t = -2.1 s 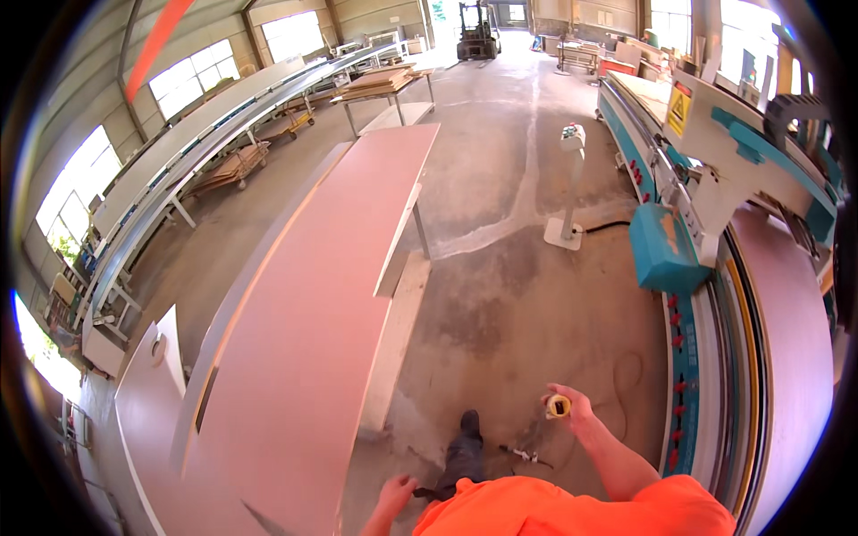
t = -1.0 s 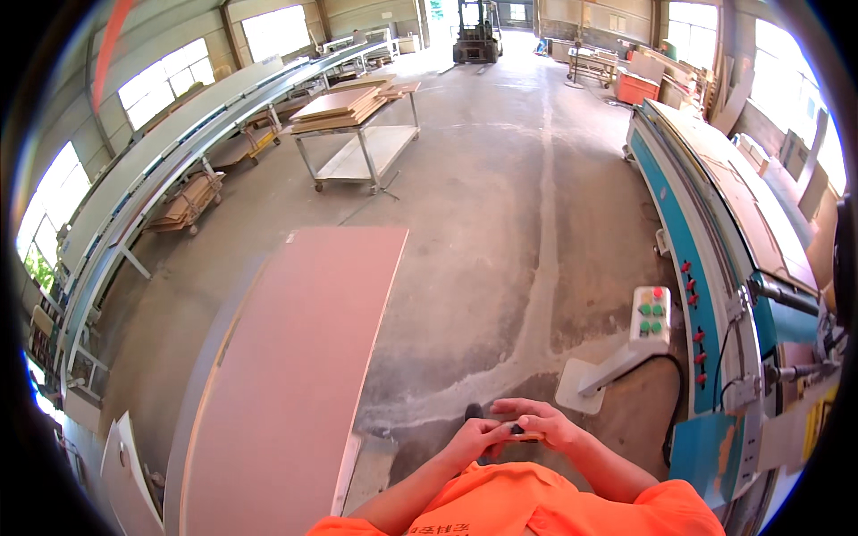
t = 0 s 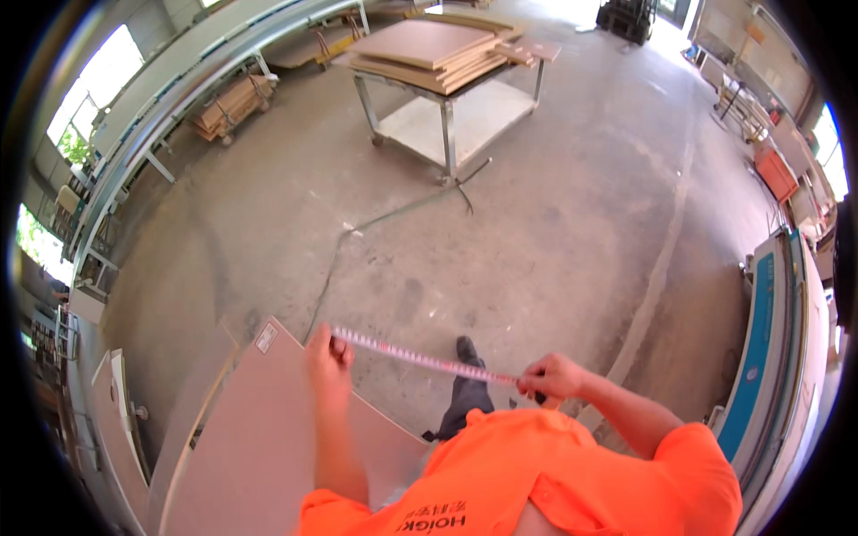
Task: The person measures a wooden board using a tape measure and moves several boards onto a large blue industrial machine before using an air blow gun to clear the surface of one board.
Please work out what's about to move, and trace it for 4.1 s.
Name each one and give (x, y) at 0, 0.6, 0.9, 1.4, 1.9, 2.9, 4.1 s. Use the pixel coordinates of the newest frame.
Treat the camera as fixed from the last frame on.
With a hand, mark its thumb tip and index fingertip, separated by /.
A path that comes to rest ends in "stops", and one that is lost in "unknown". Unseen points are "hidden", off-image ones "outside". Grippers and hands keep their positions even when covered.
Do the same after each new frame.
yellow tape measure: (543, 395) (462, 179) (421, 124) (410, 100) (403, 79) (410, 75) (410, 75)
left hand: (324, 324)/(333, 337) (355, 178)/(355, 180) (321, 152)/(320, 157) (389, 65)/(393, 63) (433, 66)/(437, 65) stops
right hand: (525, 383)/(524, 390) (453, 160)/(449, 168) (421, 109)/(416, 115) (419, 91)/(413, 94) (414, 80)/(407, 81) (422, 75)/(420, 76) (421, 76)/(419, 75)

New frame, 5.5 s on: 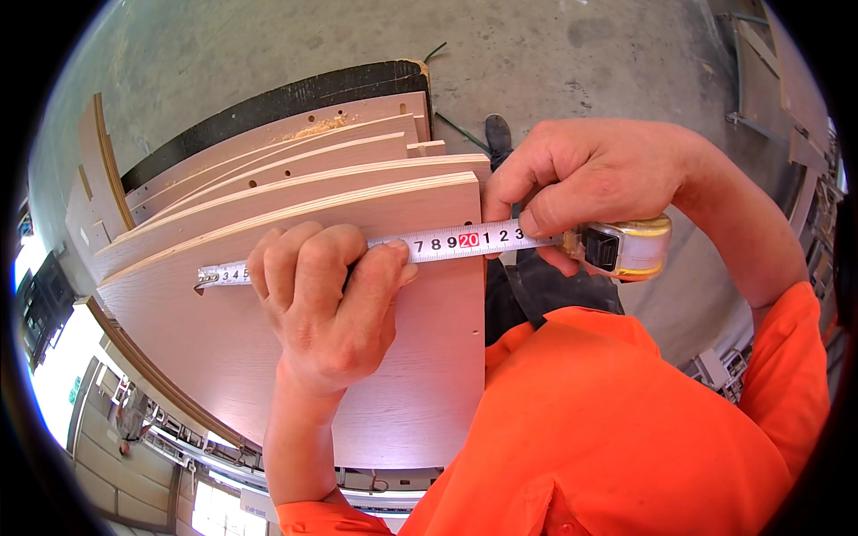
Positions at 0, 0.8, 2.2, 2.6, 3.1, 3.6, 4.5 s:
right hand: (536, 238)/(507, 257) (546, 242)/(524, 264) (539, 238)/(512, 258) stops

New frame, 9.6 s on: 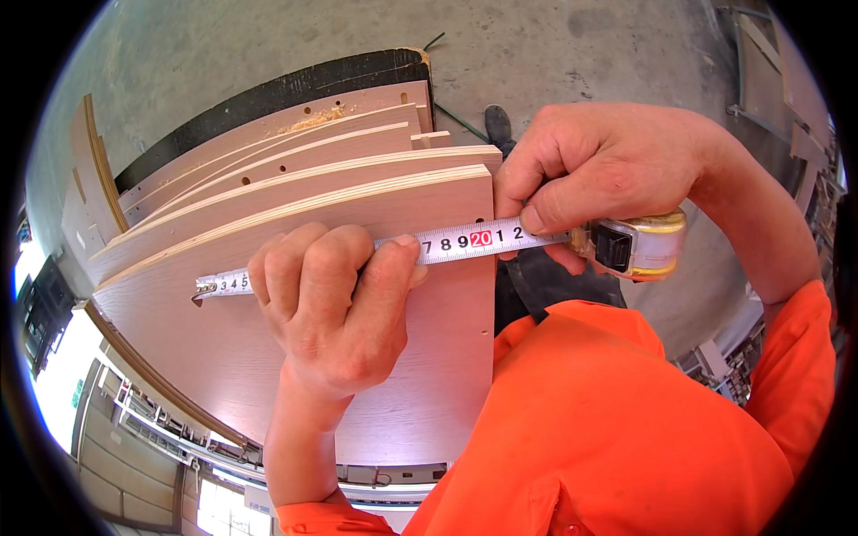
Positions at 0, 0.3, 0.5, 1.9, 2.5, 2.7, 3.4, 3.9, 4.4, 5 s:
yellow tape measure: (637, 245) (637, 245) (637, 245) (675, 228) (655, 177) (646, 112) (579, 70) (566, 9) (404, 49) (365, 111)
left hand: (402, 262)/(394, 247) (406, 266)/(396, 249) (411, 266)/(401, 247) (409, 208)/(341, 159) (312, 204)/(247, 200) (335, 201)/(256, 213) (272, 250)/(232, 267) (272, 394)/(269, 404) (357, 449)/(363, 453) (325, 288)/(294, 321)
right hand: (545, 234)/(536, 258) (538, 234)/(525, 255) (539, 234)/(528, 258) (664, 181)/(646, 202) (656, 135)/(634, 157) (653, 67)/(624, 82) (527, 38)/(496, 44) outside (364, 26)/(371, 21) (377, 92)/(343, 58)

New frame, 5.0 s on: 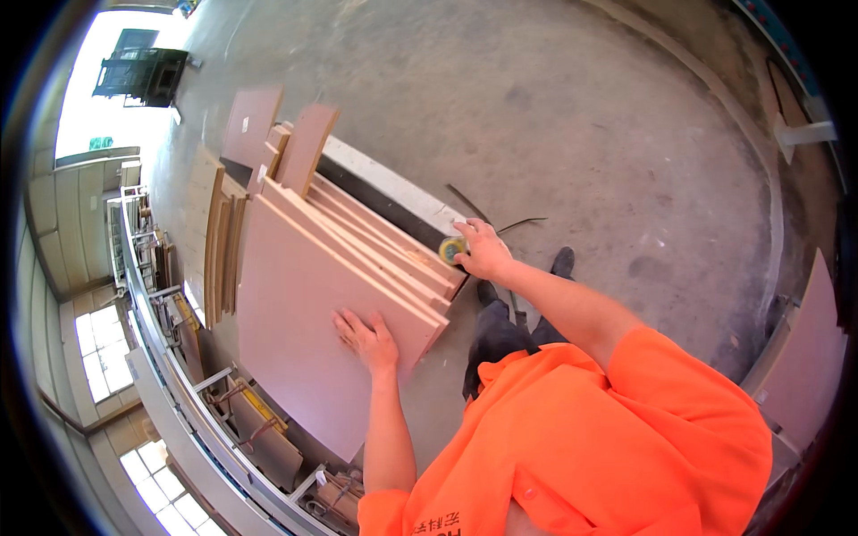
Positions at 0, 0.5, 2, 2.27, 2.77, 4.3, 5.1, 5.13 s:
left hand: (369, 320)/(339, 318) (351, 300)/(332, 293) (661, 22)/(646, 23) outside outside unknown
right hand: (461, 258)/(461, 226) (614, 245)/(622, 234) (760, 85)/(759, 90) (759, 71)/(758, 77) unknown

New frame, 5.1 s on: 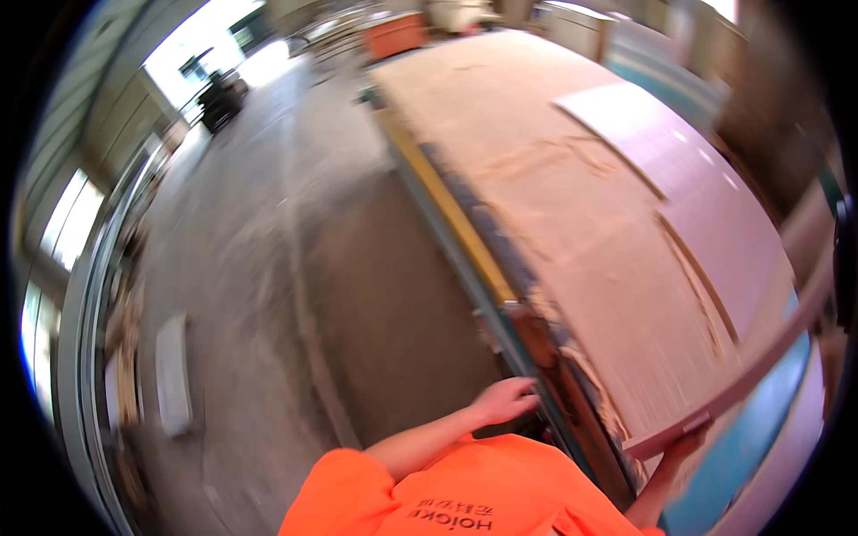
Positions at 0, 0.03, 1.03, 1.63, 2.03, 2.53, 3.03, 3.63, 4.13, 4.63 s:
long narrow pink board with white labels: (761, 359) (756, 348) (272, 292) (153, 272) (128, 297) (110, 345) (112, 369) hidden hidden hidden
left hand: (531, 402)/(529, 385) (541, 398)/(540, 377) (240, 386)/(239, 388) (185, 366)/(188, 368) (152, 344)/(156, 344) (132, 361)/(135, 364) (125, 381)/(131, 385) (148, 365)/(148, 366) (197, 317)/(203, 313) (255, 273)/(264, 268)
right hand: (706, 420)/(703, 410) (702, 409)/(701, 398) (381, 151)/(375, 152) (183, 238)/(185, 240) (192, 305)/(198, 305) (191, 294)/(194, 292) (190, 318)/(195, 316) (198, 328)/(205, 328) (237, 348)/(246, 351) (264, 370)/(269, 374)

